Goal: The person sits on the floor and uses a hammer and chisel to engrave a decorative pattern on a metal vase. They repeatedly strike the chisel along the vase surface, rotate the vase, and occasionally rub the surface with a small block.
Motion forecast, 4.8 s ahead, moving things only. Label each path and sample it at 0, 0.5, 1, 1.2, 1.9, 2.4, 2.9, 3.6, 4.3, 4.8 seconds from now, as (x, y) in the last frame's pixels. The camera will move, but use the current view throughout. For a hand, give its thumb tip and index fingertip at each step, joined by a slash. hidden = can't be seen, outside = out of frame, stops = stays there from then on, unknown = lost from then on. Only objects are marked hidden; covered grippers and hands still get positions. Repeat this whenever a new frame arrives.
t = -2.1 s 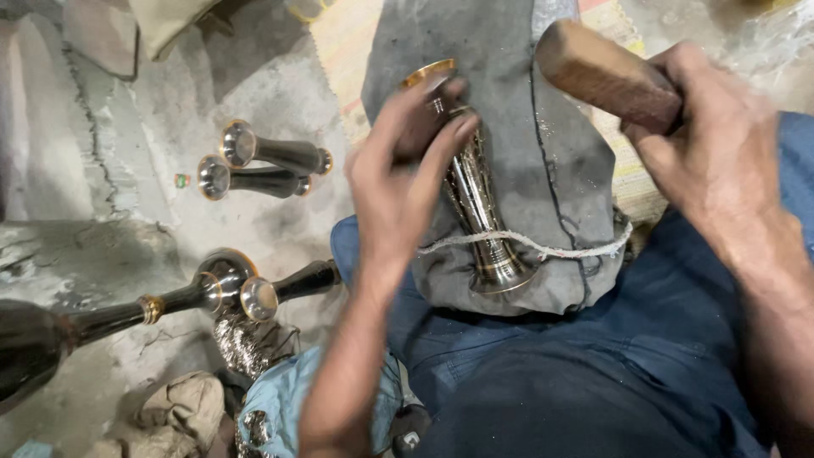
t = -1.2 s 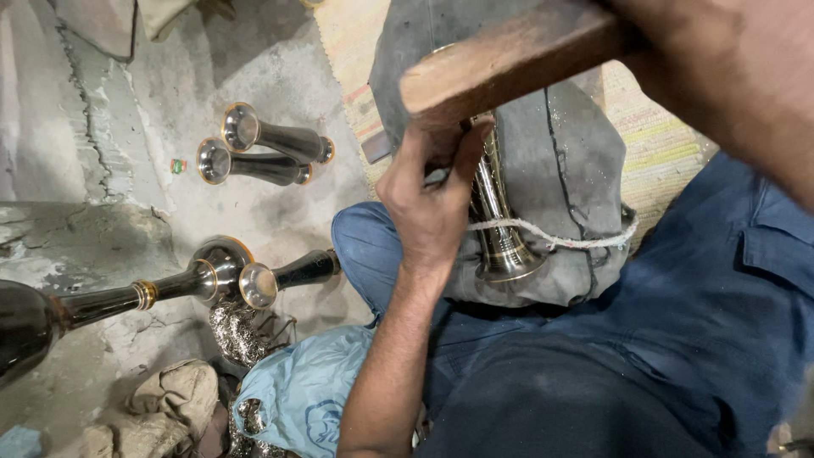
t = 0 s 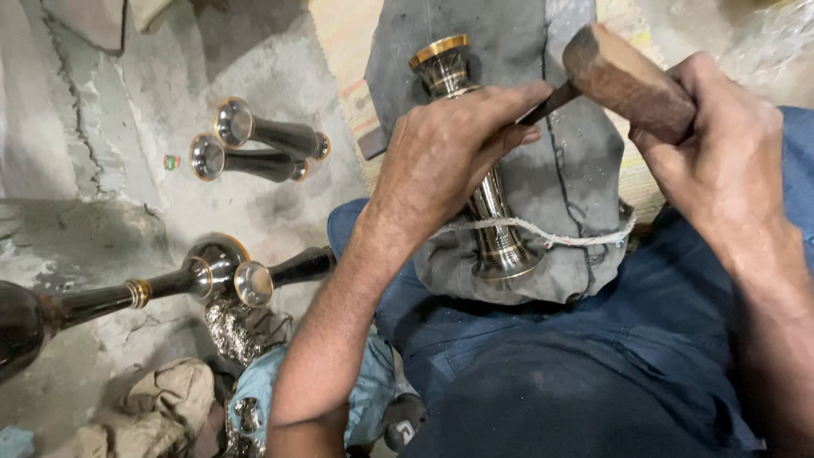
wooden mallet block: (630, 84) (589, 47) (521, 43) (510, 46) (429, 148) (573, 206) (612, 193) (690, 180) (678, 151) (679, 151)
small metal chisel: (547, 104) (461, 104) (470, 109) (466, 127) (449, 194) (439, 231) (519, 266) (448, 260) hidden hidden
fully engraved black vase with gold rim: (478, 165) (478, 165) (478, 165) (478, 165) (478, 165) (478, 165) (478, 165) (478, 165) (266, 174) (295, 175)
white rope: (529, 228) (529, 228) (529, 228) (529, 228) (529, 228) (488, 223) (551, 249) (545, 275) (536, 280) (536, 280)
left hand: (531, 138)/(540, 91) (473, 130)/(454, 92) (487, 126)/(466, 102) (476, 129)/(453, 108) (470, 166)/(438, 158) (457, 223)/(456, 211) (523, 282)/(520, 261) (456, 276)/(459, 238) (248, 189)/(243, 180) (264, 175)/(262, 170)
right hand: (648, 129)/(675, 108) (619, 61)/(631, 17) (606, 32)/(624, 13) (590, 39)/(608, 15) (512, 70)/(519, 43) (586, 239)/(589, 180) (607, 244)/(600, 194) (641, 223)/(653, 207) (629, 175)/(642, 168) (629, 175)/(645, 173)

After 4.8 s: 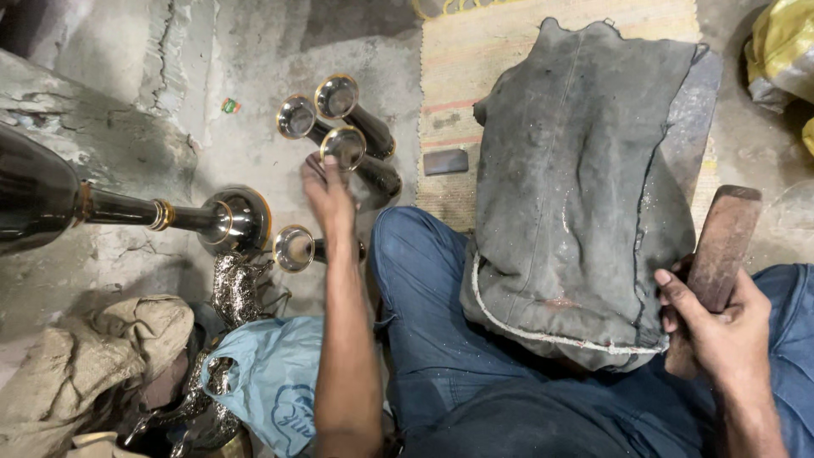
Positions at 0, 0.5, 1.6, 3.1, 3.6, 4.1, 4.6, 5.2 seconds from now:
wooden mallet block: (714, 274) (709, 272) (670, 229) (742, 130) (745, 144) (812, 338) (771, 346) (645, 306)
lightly engraved black vase with gold rim: (313, 249) (324, 256) (568, 211) (657, 223) (669, 219) (675, 212) stops
small gray sharpening stone: (445, 162) (445, 162) (450, 161) (539, 202) (561, 201) (579, 209) stops
left hand: (329, 154)/(327, 149) (321, 240)/(319, 234) (448, 164)/(434, 152) (563, 218)/(513, 183) (589, 213)/(541, 184) (599, 236)/(552, 183) (533, 236)/(538, 216) (521, 246)/(531, 224)
right hand: (663, 278)/(676, 282) (656, 279)/(673, 278) (630, 249)/(671, 204) (690, 135)/(699, 132) (697, 132)/(708, 126) (770, 326)/(781, 339) (721, 343)/(735, 327) (625, 225)/(651, 199)

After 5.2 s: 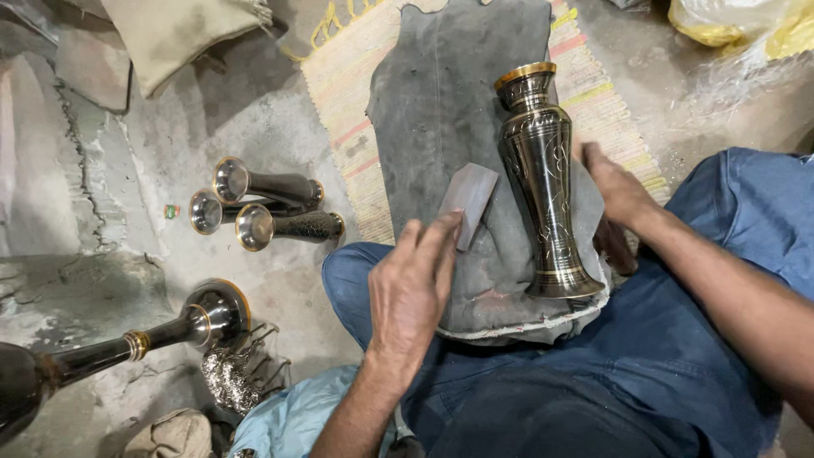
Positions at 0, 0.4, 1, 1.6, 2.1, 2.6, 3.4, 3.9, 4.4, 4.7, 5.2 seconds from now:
wooden mallet block: (612, 239) (616, 220) stops
left hand: (451, 243)/(452, 220) (445, 252)/(448, 220) (445, 259)/(449, 226) (445, 266)/(447, 230) (445, 262)/(448, 226) (443, 255)/(445, 217) (447, 258)/(453, 220) (445, 254)/(448, 216) (446, 258)/(451, 220) (453, 251)/(457, 212) (446, 251)/(448, 213)
right hand: (559, 171)/(575, 135) (590, 126)/(598, 98) (472, 259)/(468, 178) (464, 261)/(465, 180) (469, 261)/(467, 178) stops

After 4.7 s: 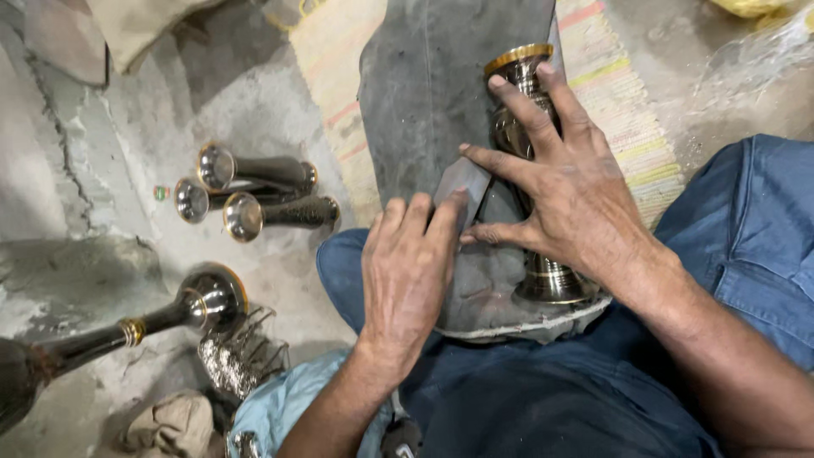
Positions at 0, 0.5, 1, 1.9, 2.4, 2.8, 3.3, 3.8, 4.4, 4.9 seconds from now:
left hand: (451, 244)/(455, 203) (444, 244)/(446, 205) (449, 237)/(454, 198) (480, 248)/(488, 234) (473, 248)/(487, 232) (476, 252)/(473, 231) (473, 253)/(465, 233) (444, 216)/(446, 187) (435, 230)/(439, 202) (430, 236)/(444, 201)
right hand: (475, 246)/(471, 159) (471, 250)/(471, 161) (476, 247)/(471, 159) (505, 240)/(496, 222) (505, 234)/(495, 224) (506, 234)/(494, 220) (504, 234)/(495, 219) (479, 224)/(484, 152) (463, 245)/(466, 168) (462, 257)/(467, 169)

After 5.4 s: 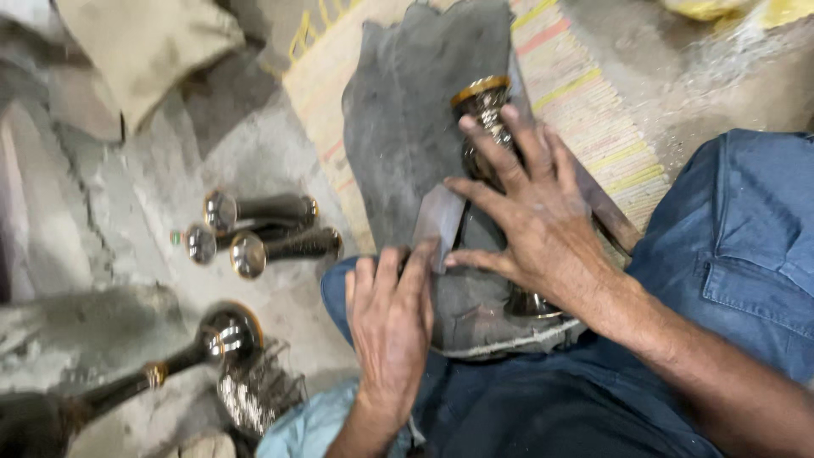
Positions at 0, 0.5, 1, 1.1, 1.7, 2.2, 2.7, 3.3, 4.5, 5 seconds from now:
left hand: (426, 259)/(429, 224) (432, 250)/(434, 219) (430, 243)/(435, 213) (435, 238)/(438, 208) (438, 229)/(439, 204) (435, 228)/(434, 201) (434, 225)/(436, 199) (434, 236)/(438, 209) (435, 219)/(433, 200) (428, 215)/(428, 191)

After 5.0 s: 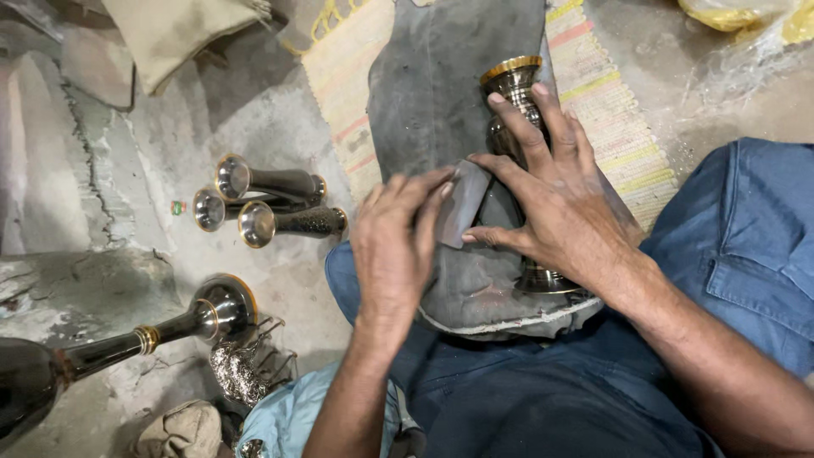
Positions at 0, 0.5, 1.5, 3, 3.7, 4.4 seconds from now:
left hand: (444, 195)/(446, 172) (447, 210)/(447, 182) (459, 226)/(452, 186) (456, 222)/(454, 195) stops

